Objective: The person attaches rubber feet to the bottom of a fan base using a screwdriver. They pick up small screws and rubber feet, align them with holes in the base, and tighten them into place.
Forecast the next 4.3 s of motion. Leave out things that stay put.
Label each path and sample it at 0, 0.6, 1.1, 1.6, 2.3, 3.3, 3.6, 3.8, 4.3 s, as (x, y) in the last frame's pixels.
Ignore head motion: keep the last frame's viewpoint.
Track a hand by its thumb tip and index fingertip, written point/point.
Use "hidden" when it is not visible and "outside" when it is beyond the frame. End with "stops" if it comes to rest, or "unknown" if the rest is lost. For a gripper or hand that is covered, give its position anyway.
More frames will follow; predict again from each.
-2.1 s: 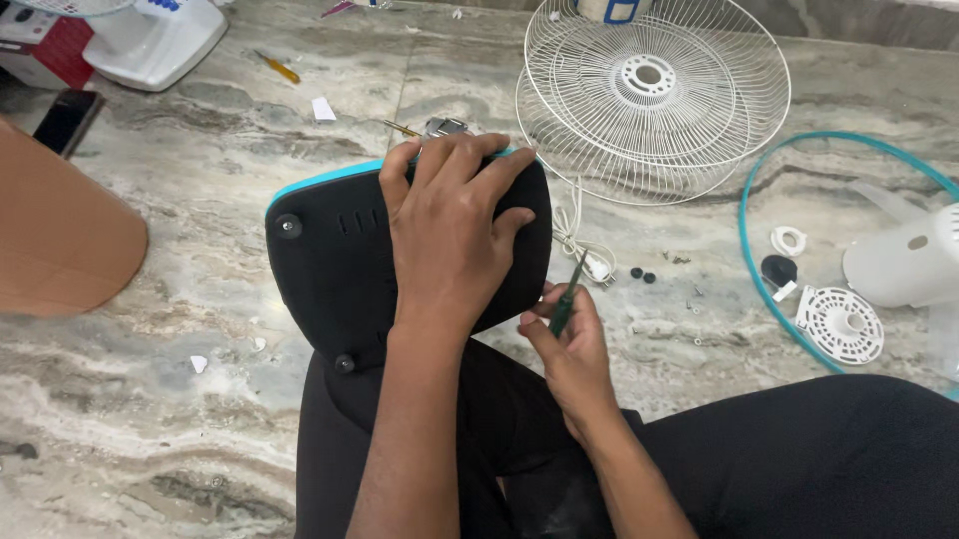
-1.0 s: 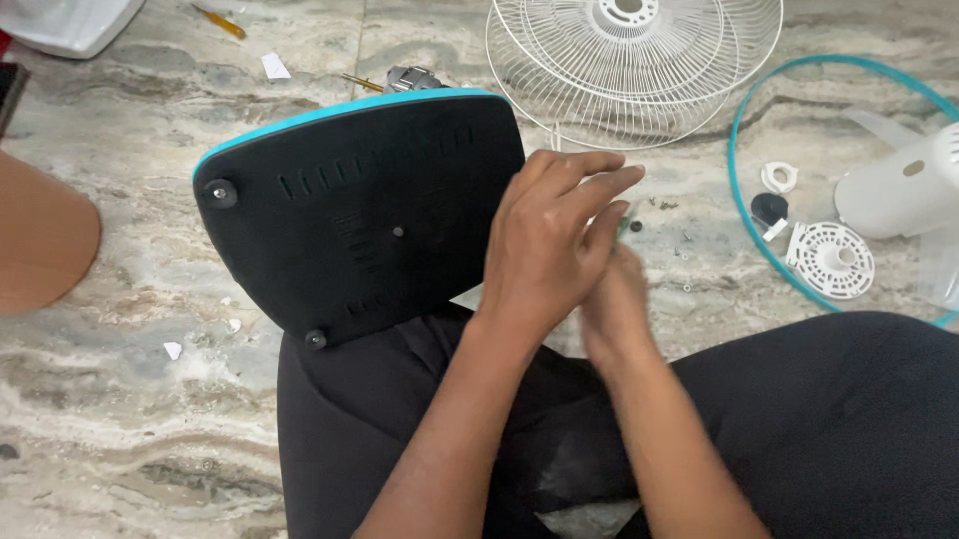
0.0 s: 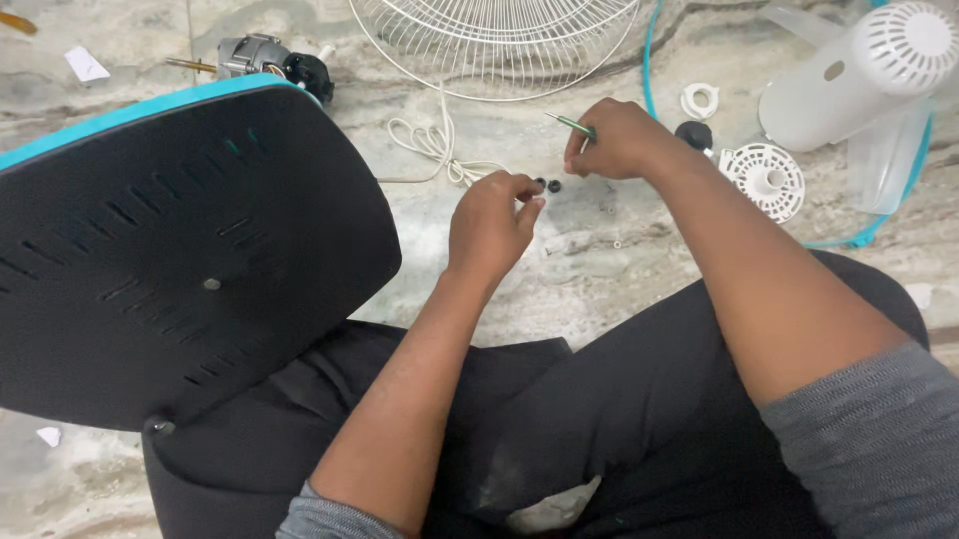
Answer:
green screwdriver: (578, 127) (549, 141) (558, 102) (612, 109) (607, 127) (603, 152) (605, 137) (605, 136) (618, 137)
left hand: (539, 202)/(535, 193) (529, 182)/(525, 161) (532, 176)/(525, 143) (550, 186)/(542, 164) (552, 198)/(548, 178) stops
right hand: (576, 174)/(574, 166) (557, 163)/(563, 156) (531, 164)/(540, 154) (613, 167)/(613, 155) (615, 182)/(638, 150) (616, 208)/(635, 179) (614, 196)/(635, 159) (606, 193)/(634, 155) (621, 192)/(648, 157)

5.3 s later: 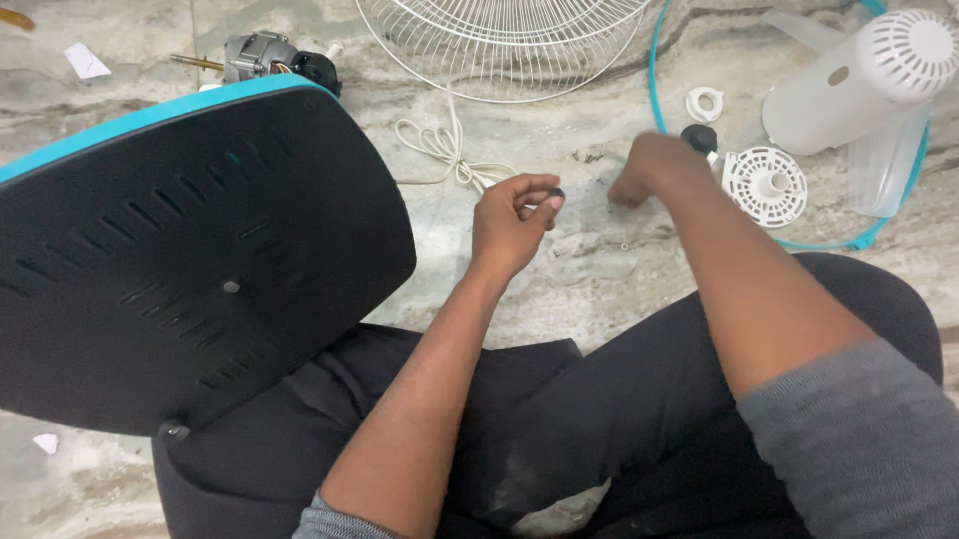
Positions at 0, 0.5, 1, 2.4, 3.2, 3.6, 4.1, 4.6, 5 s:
green screwdriver: (617, 159) (585, 112) (571, 118) (565, 118) (564, 121) (561, 120) (553, 124) stops
black rubber foot: (556, 193) (533, 173) (529, 177) (524, 172) (528, 173) (524, 169) (518, 173) (511, 165) (512, 165)
left hand: (560, 201)/(557, 180) (534, 184)/(534, 159) (532, 189)/(528, 170) (527, 181)/(517, 161) (528, 183)/(523, 168) (525, 177)/(521, 165) (518, 179)/(515, 168) (510, 173)/(506, 160) (514, 174)/(509, 152)
right hand: (622, 204)/(642, 181) (548, 165)/(551, 158) (544, 183)/(544, 162) (534, 182)/(537, 162) (538, 179)/(537, 169) (536, 178)/(534, 168) (532, 179)/(528, 169) (519, 173)/(519, 165) (522, 174)/(521, 164)

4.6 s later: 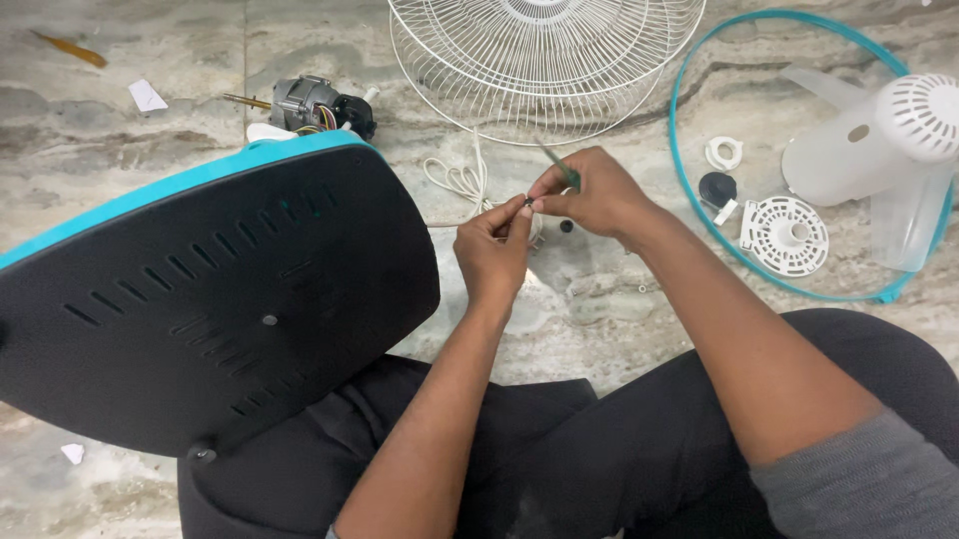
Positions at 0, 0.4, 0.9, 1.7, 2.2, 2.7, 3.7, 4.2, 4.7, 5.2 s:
green screwdriver: (562, 166) (568, 164) (570, 164) (574, 169) (540, 178) (573, 137) (551, 172) (544, 173) stops
black rubber foot: (529, 202) (530, 203) (529, 205) (531, 209) (514, 210) (514, 210) (505, 210) (500, 213) (506, 219) (496, 212)
left hand: (528, 210)/(524, 198) (532, 211)/(527, 189) (528, 213)/(526, 200) (528, 215)/(520, 199) (512, 214)/(514, 204) (511, 212)/(513, 200) (506, 211)/(508, 202) (501, 214)/(502, 205) (502, 220)/(505, 209) (505, 215)/(501, 200)
right hand: (536, 211)/(537, 203) (540, 212)/(538, 202) (536, 212)/(537, 205) (533, 217)/(538, 210) (543, 197)/(532, 176) (557, 140)/(556, 137) (545, 165)/(539, 175) (532, 174)/(531, 178) (524, 184)/(527, 189) (524, 188)/(527, 191)

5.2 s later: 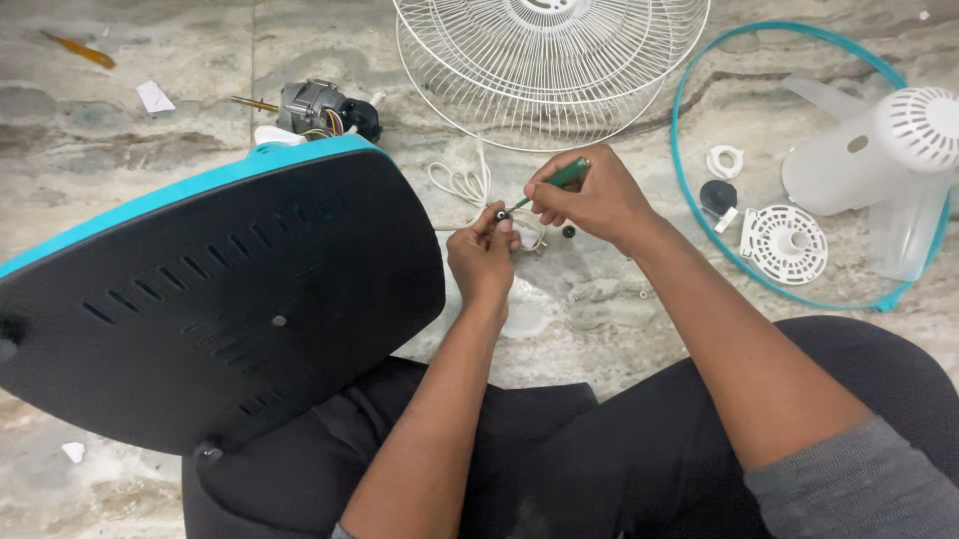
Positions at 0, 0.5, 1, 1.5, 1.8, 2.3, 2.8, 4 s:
green screwdriver: (551, 181) (550, 186) (549, 192) (549, 193) (550, 189) (550, 190) (625, 153) (632, 160)
black rubber foot: (502, 216) (506, 217) (505, 220) (505, 221) (502, 220) (507, 219) (547, 225) (547, 213)
left hand: (511, 219)/(507, 204) (511, 221)/(510, 208) (509, 224)/(509, 212) (508, 227)/(507, 208) (502, 224)/(502, 207) (512, 222)/(509, 207) (555, 234)/(546, 216) (551, 223)/(558, 210)
right hand: (531, 193)/(534, 196) (527, 200)/(528, 199) (529, 205)/(526, 206) (528, 209)/(526, 209) (536, 200)/(533, 202) (531, 205)/(530, 206) (604, 169)/(597, 177) (589, 195)/(593, 186)

